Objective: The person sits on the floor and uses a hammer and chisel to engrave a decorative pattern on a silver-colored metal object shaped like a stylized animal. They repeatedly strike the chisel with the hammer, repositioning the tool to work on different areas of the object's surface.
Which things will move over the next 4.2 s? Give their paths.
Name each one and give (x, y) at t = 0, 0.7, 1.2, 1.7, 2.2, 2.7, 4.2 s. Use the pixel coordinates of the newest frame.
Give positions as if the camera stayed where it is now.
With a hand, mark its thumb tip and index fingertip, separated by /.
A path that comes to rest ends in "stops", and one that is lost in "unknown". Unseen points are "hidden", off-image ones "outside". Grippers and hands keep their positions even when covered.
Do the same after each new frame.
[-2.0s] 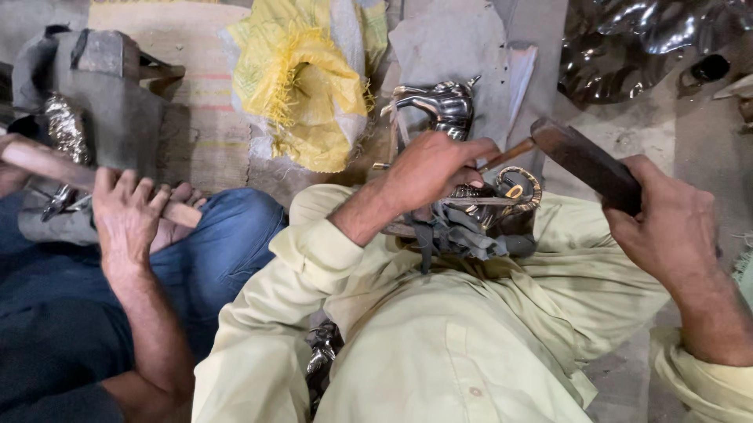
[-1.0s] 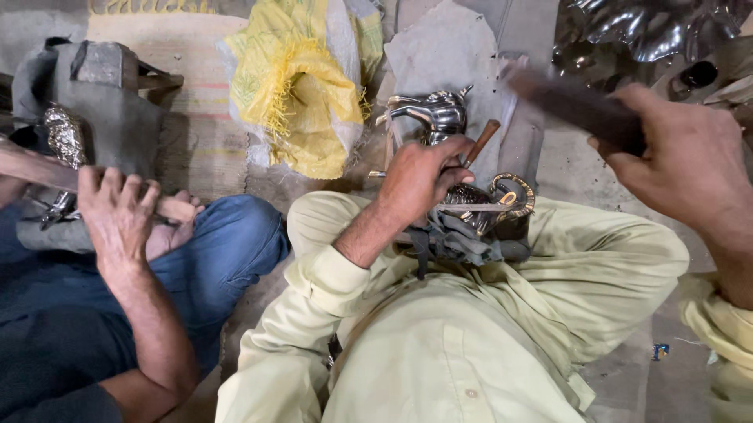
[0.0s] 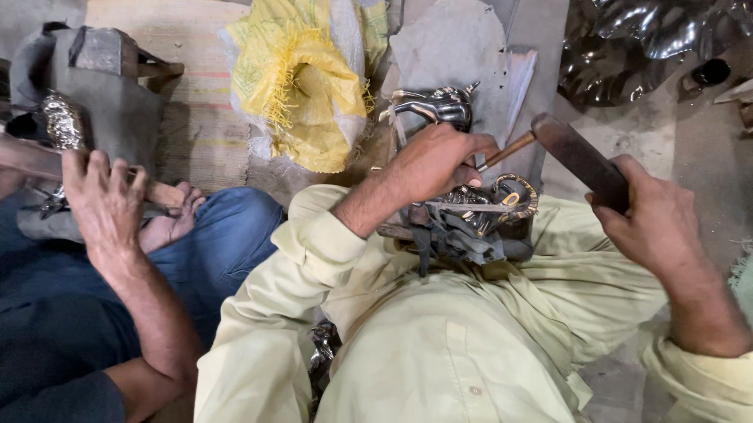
dark wooden mallet stick: (602, 176) (584, 99) (594, 143) (572, 187) (552, 165) (563, 142) (548, 142)
small brown chisel: (504, 154) (452, 127) (478, 146) (477, 176) (424, 166) (453, 163) (433, 163)
left hand: (483, 180)/(494, 150) (454, 155)/(443, 134) (468, 174)/(471, 150) (456, 196)/(469, 173) (436, 186)/(421, 174) (454, 188)/(448, 171) (444, 183)/(428, 174)
right hand: (592, 204)/(606, 175) (572, 117)/(564, 82) (574, 164)/(596, 134) (560, 199)/(572, 177) (538, 175)/(550, 147) (551, 155)/(540, 125) (529, 146)/(546, 128)

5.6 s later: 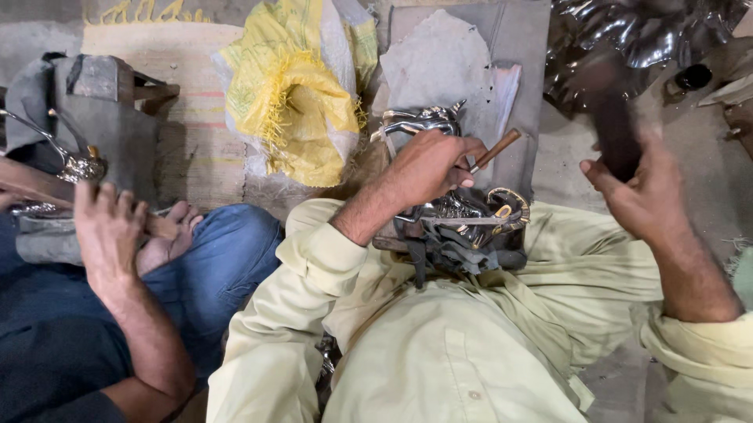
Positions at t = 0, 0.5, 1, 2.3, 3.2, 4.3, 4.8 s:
dark wooden mallet stick: (619, 139) (567, 161) (577, 96) (609, 150) (590, 167) (597, 130) (615, 154)
small brown chisel: (492, 153) (426, 144) (433, 146) (486, 155) (482, 152) (482, 146) (485, 147)
left hand: (471, 181)/(481, 157) (444, 170)/(428, 152) (446, 170)/(431, 143) (466, 181)/(478, 157) (471, 173)/(478, 148) (468, 177)/(474, 149) (471, 174)/(482, 145)
right hand: (587, 162)/(610, 136) (549, 186)/(567, 164) (546, 112)/(532, 78) (578, 171)/(598, 147) (579, 182)/(585, 151) (582, 157)/(590, 125) (587, 169)/(608, 138)

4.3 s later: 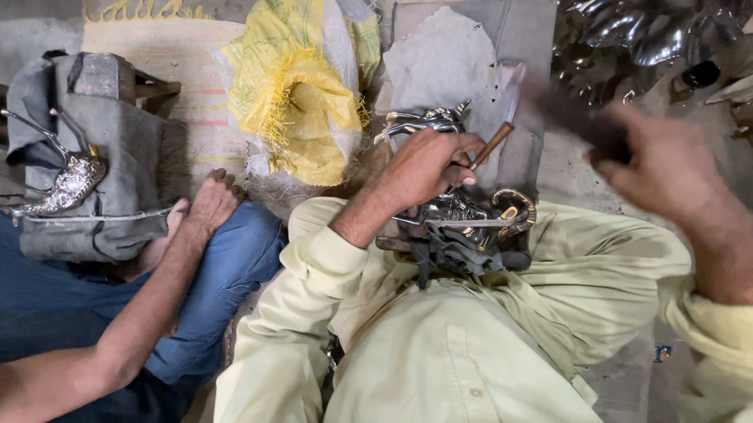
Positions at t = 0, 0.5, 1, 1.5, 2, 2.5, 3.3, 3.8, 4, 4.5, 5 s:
dark wooden mallet stick: (606, 133) (623, 156) (609, 157) (617, 129) (607, 173) (621, 176) (610, 193) (556, 204) (576, 193) (580, 64) outside
small brown chisel: (488, 148) (492, 150) (457, 152) (478, 146) (495, 149) (507, 165) (430, 98) (394, 114) (419, 97) (434, 95) (440, 85)
left hand: (474, 179)/(481, 151) (477, 177)/(489, 148) (463, 176)/(455, 150) (470, 176)/(469, 148) (477, 176)/(486, 149) (481, 189)/(502, 155) (444, 144)/(439, 115) (418, 143)/(408, 115) (437, 131)/(426, 103) (448, 130)/(436, 103) (450, 127)/(444, 99)
right hand: (589, 160)/(599, 128) (595, 172)/(617, 140) (596, 173)/(603, 139) (605, 146)/(605, 110) (576, 193)/(588, 165) (591, 189)/(617, 172) (577, 211)/(589, 196) (526, 217)/(532, 206) (550, 202)/(548, 186) (556, 88)/(548, 38) (569, 38)/outside

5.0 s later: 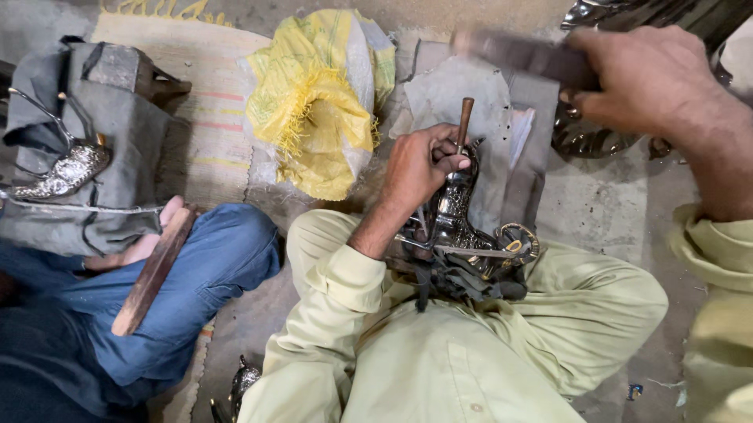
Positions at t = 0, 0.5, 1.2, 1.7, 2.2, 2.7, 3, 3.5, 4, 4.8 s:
dark wooden mallet stick: (594, 71) (600, 103) (597, 73) (594, 85) (578, 94) (590, 91) (584, 103) (587, 96) (599, 71) (605, 98)
small brown chisel: (462, 127) (453, 128) (455, 127) (447, 130) (454, 133) (450, 131) (450, 142) (457, 142) (457, 138) (464, 141)
left hand: (468, 163)/(464, 139) (462, 159)/(453, 138) (464, 161)/(456, 137) (460, 160)/(448, 142) (460, 164)/(449, 141) (460, 163)/(449, 142) (461, 171)/(447, 153) (458, 166)/(449, 146) (463, 168)/(455, 144) (468, 165)/(459, 149)
right hand: (575, 102)/(572, 53) (585, 129)/(567, 97) (575, 96)/(569, 51) (590, 116)/(573, 75) (584, 123)/(569, 81) (596, 118)/(584, 74) (588, 130)/(574, 93) (588, 118)/(577, 74) (585, 97)/(588, 53) (596, 133)/(603, 82)

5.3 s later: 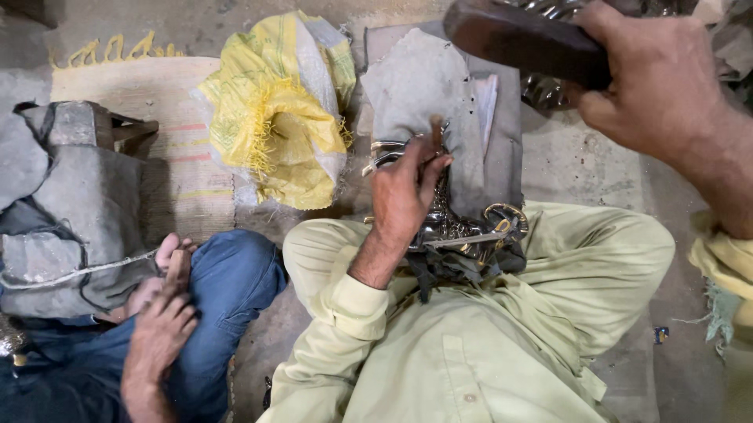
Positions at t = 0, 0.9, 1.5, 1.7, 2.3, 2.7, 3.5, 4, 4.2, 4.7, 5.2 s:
dark wooden mallet stick: (582, 59) (607, 97) (617, 115) (628, 104) (626, 116) (603, 149) (561, 168) (587, 120) (585, 114) (596, 113) (588, 114)
small brown chisel: (437, 139) (459, 153) (450, 143) (452, 151) (466, 157) (459, 149) (440, 132) (448, 133) stops
left hand: (446, 156)/(433, 141) (459, 165)/(451, 145) (455, 159)/(443, 144) (460, 165)/(451, 146) (466, 168)/(460, 151) (462, 165)/(456, 143) (440, 155)/(436, 130) (444, 161)/(443, 135) (441, 160)/(442, 135) (445, 161)/(442, 139) (442, 156)/(445, 130)
right hand: (567, 79)/(574, 33) (594, 99)/(584, 76) (602, 128)/(605, 103) (608, 122)/(617, 101) (604, 144)/(609, 116) (587, 160)/(586, 125) (542, 194)/(552, 164) (578, 140)/(569, 97) (577, 135)/(566, 90) (581, 122)/(574, 84) (589, 132)/(584, 90)

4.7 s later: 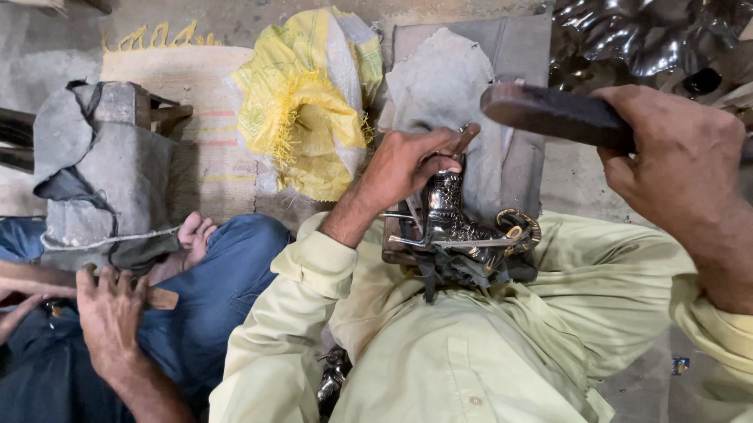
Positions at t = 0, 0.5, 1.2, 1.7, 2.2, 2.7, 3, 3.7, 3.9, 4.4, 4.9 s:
dark wooden mallet stick: (618, 125) (610, 126) (615, 128) (621, 133) (631, 138) (646, 136) (643, 140) (643, 150) (642, 152) (637, 163) (645, 155)
small brown chisel: (464, 141) (466, 136) (471, 138) (472, 145) (478, 153) (484, 139) (492, 153) (504, 143) (507, 143) (504, 148) (512, 146)
left hand: (458, 167)/(456, 145) (456, 162)/(460, 136) (461, 163)/(462, 141) (465, 168)/(465, 145) (469, 170)/(466, 151) (475, 166)/(472, 140) (479, 173)/(479, 153) (486, 167)/(490, 141) (487, 166)/(494, 139) stops
right hand: (602, 134)/(595, 94) (611, 144)/(607, 101) (612, 153)/(612, 107) (624, 153)/(614, 111) (631, 157)/(625, 115) (632, 145)/(638, 109) (629, 151)/(633, 112) (636, 172)/(635, 132) (637, 177)/(638, 132) (624, 171)/(635, 143) (629, 168)/(636, 141)

